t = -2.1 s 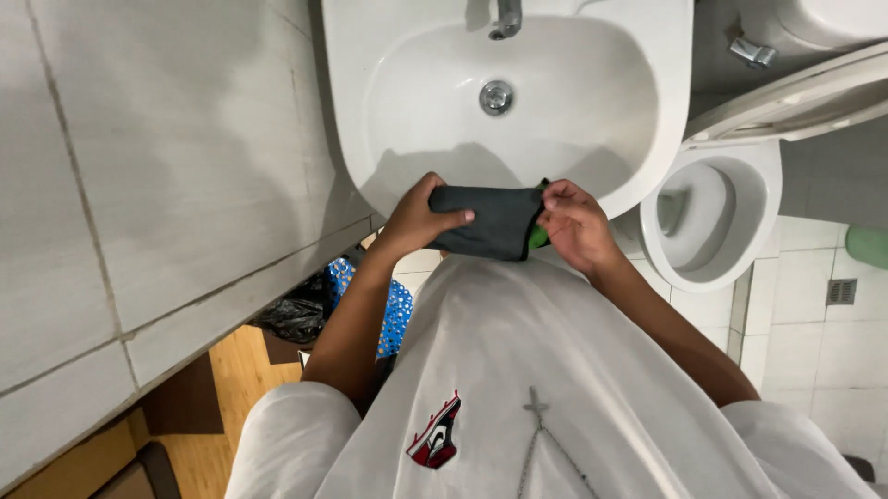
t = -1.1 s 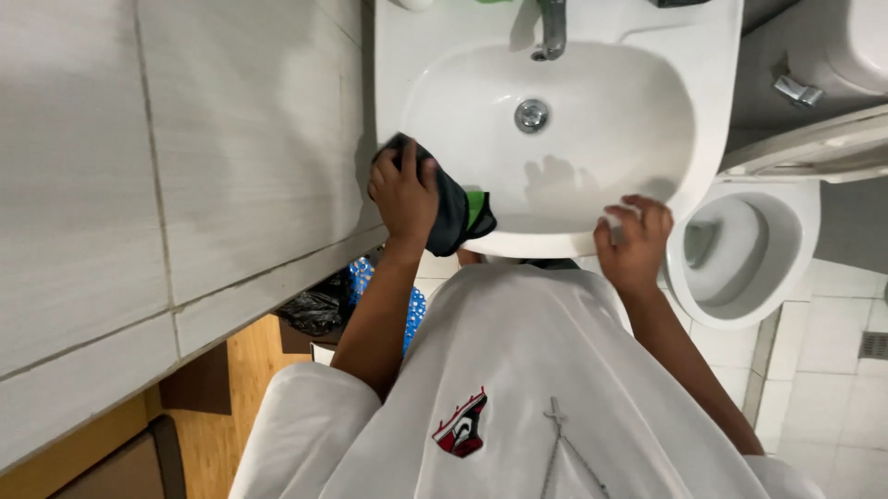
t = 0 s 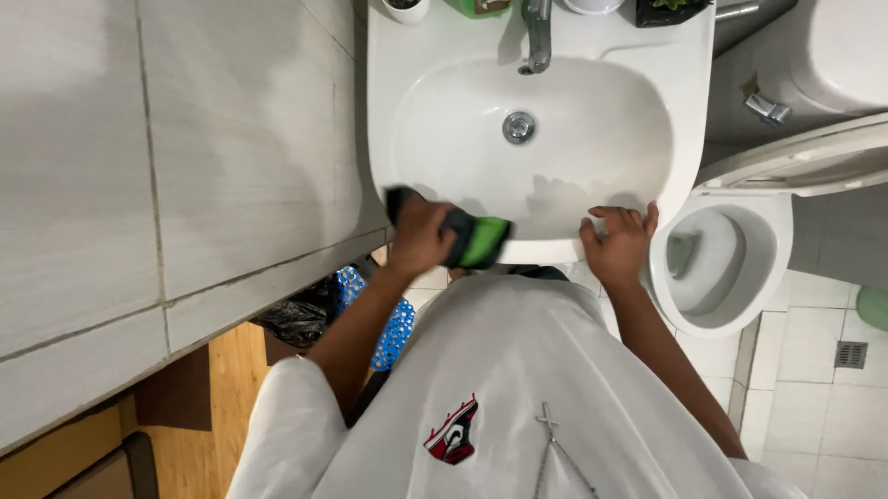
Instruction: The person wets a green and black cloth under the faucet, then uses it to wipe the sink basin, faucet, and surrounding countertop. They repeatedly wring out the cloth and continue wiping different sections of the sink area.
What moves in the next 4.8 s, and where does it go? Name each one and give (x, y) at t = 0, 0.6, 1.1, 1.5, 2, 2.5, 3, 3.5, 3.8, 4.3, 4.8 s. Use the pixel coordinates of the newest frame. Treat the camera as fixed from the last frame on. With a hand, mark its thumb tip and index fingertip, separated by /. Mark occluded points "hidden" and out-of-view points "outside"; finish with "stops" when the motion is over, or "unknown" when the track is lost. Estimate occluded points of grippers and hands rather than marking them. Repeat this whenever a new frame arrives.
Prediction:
green and black cloth: (455, 233) (416, 206) (407, 177) (410, 103) (397, 119) (387, 230) (453, 241) (434, 57) (381, 96) (376, 235) (393, 221)
left hand: (448, 229)/(452, 208) (395, 176)/(392, 155) (411, 159)/(372, 111) (430, 80)/(384, 37) (370, 84)/(359, 69) (390, 241)/(369, 209) (431, 240)/(415, 199) (395, 260)/(395, 244) (394, 273)/(400, 269) (374, 248)/(354, 226) (358, 238)/(354, 207)
right hand: (589, 219)/(591, 214) (487, 262)/(489, 220) (531, 232)/(539, 217) (541, 227)/(540, 219) (541, 228)/(539, 226) (486, 235)/(488, 215) (457, 228)/(455, 216) (402, 87)/(424, 44) (343, 130)/(367, 95) (370, 234)/(367, 237) (393, 228)/(392, 216)

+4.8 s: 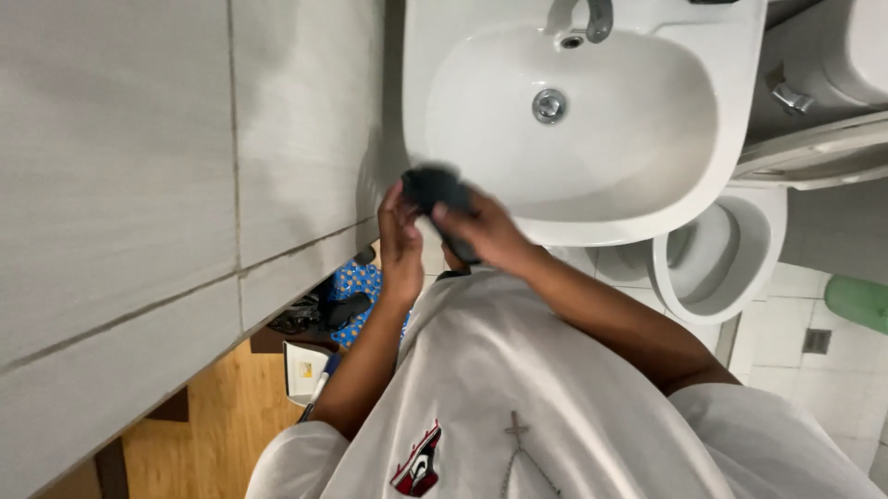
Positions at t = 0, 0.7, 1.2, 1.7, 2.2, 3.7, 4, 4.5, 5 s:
green and black cloth: (441, 205) (431, 234) (484, 204) (496, 235) (490, 228) (490, 228) (478, 231) (453, 299) (493, 250)
left hand: (406, 222)/(396, 188) (418, 208)/(418, 190) (468, 226)/(439, 177) (423, 191)/(451, 188) (454, 190)/(498, 193) (469, 198)/(474, 180) (446, 224)/(459, 182) (443, 310)/(462, 287) (472, 233)/(460, 208)
right hand: (442, 213)/(438, 200) (455, 217)/(455, 205) (534, 196)/(518, 181) (563, 208)/(551, 188) (532, 222)/(534, 216) (466, 301)/(480, 237) (473, 366)/(449, 295) (491, 309)/(500, 232) (525, 257)/(527, 243)

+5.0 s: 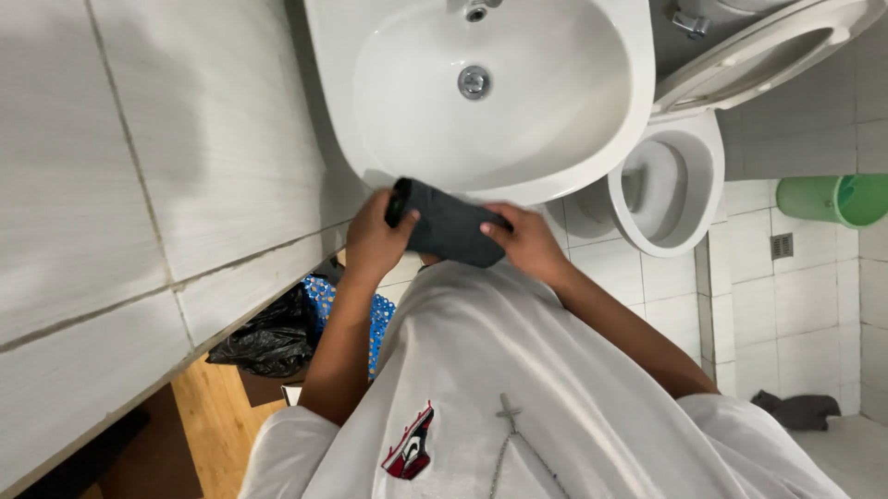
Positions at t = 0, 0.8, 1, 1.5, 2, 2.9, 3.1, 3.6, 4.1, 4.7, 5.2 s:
green and black cloth: (450, 225) (517, 191) (574, 172) (654, 112) (636, 12) (663, 95) (650, 95) (616, 46) outside (616, 12) (626, 115)
left hand: (425, 214)/(407, 193) (491, 222)/(500, 168) (550, 212)/(558, 152) (659, 144)/(644, 77) outside (665, 104)/(670, 69) (651, 118)/(615, 103) (458, 171)/(453, 162) (464, 165)/(461, 156) (463, 163)/(461, 156) (476, 170)/(477, 167)
right hand: (481, 224)/(480, 210) (478, 230)/(487, 181) (538, 214)/(547, 165) (647, 107)/(646, 83) (671, 110)/(682, 83) (672, 102)/(680, 72) (631, 105)/(668, 43) outside outside outside (621, 80)/(655, 59)

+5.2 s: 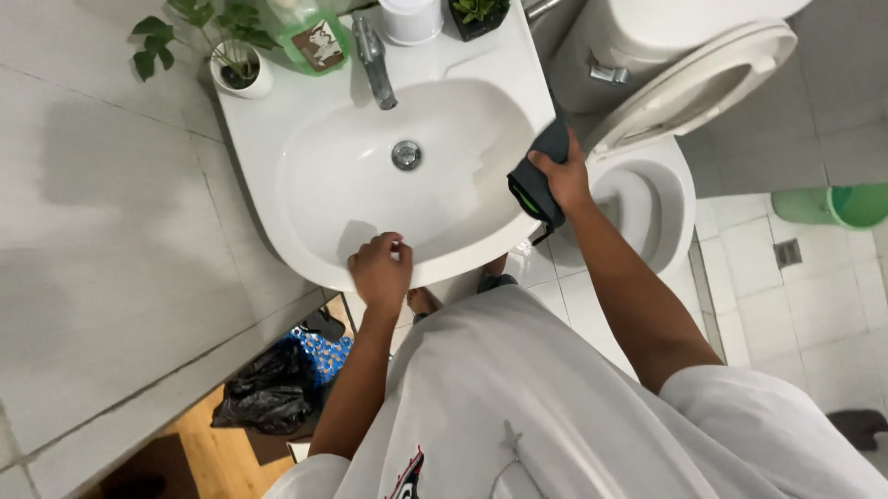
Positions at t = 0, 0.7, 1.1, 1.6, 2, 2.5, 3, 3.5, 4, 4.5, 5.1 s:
green and black cloth: (538, 177) (432, 272) (438, 270) (527, 187) (517, 138) (465, 98) (456, 97) (461, 230) (493, 293) (424, 274) (341, 277)
left hand: (399, 244)/(400, 241) (408, 266)/(405, 266) (403, 287)/(394, 266) (369, 252)/(362, 238) (300, 220)/(261, 217) (295, 215)/(266, 222) (297, 215)/(267, 223) (437, 258)/(408, 201) (461, 280)/(463, 262) (390, 256)/(389, 256) (366, 274)/(336, 255)
right hand: (523, 149)/(559, 123) (396, 300)/(406, 269) (421, 292)/(421, 259) (524, 164)/(565, 122) (500, 118)/(528, 65) (438, 97)/(425, 60) (439, 79)/(425, 66) (475, 239)/(490, 222) (518, 272)/(537, 256) (456, 251)/(472, 222) (383, 299)/(376, 268)

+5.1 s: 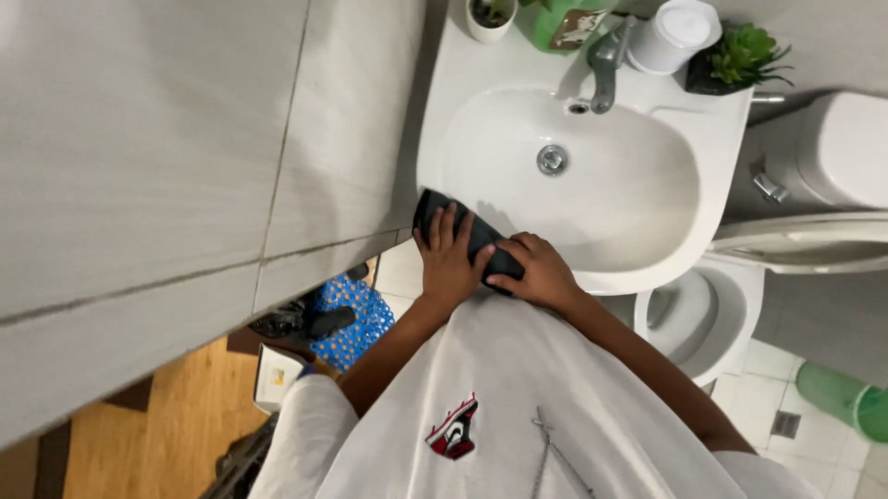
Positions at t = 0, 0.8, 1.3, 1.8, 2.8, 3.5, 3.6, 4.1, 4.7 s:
green and black cloth: (465, 236) (465, 126) (484, 83) (467, 109) (549, 273) (676, 277) (668, 268) (693, 261) (685, 244)
left hand: (492, 245)/(472, 214) (479, 114)/(431, 65) (503, 45)/(453, 10) (488, 104)/(427, 58) (559, 252)/(558, 250) (648, 273)/(635, 248) (650, 275)/(602, 250) (648, 264)/(647, 241) (480, 200)/(433, 189)
right hand: (491, 275)/(498, 245) (615, 253)/(616, 248) (621, 255)/(621, 247) (617, 258)/(620, 249) (627, 294)/(635, 283) (709, 281)/(707, 274) (704, 278)/(690, 269) (734, 266)/(702, 257) (669, 234)/(692, 228)

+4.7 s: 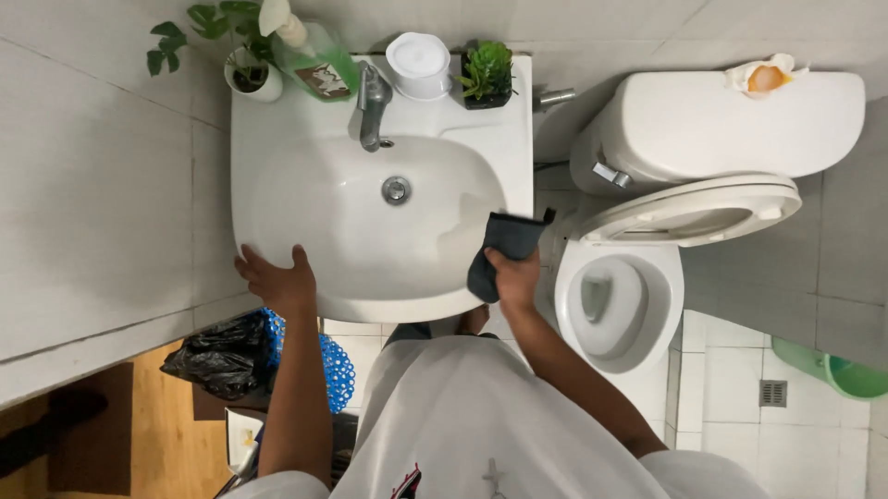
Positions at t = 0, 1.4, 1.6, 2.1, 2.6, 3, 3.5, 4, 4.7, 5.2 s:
green and black cloth: (505, 249) (500, 194) (498, 189) (434, 142) (402, 140) (346, 187) (412, 141) (340, 149) (322, 267) (469, 253)
left hand: (297, 247)/(241, 248) (277, 255)/(221, 244) (271, 212)/(208, 191) (258, 189)/(216, 179) stops
right hand: (482, 243)/(513, 232) (488, 207)/(535, 170) (493, 200)/(517, 168) (409, 163)/(409, 125) (385, 158)/(401, 127) (349, 186)/(351, 173) (406, 132)/(422, 134) (346, 134)/(355, 136) (319, 283)/(335, 274) (448, 272)/(480, 275)

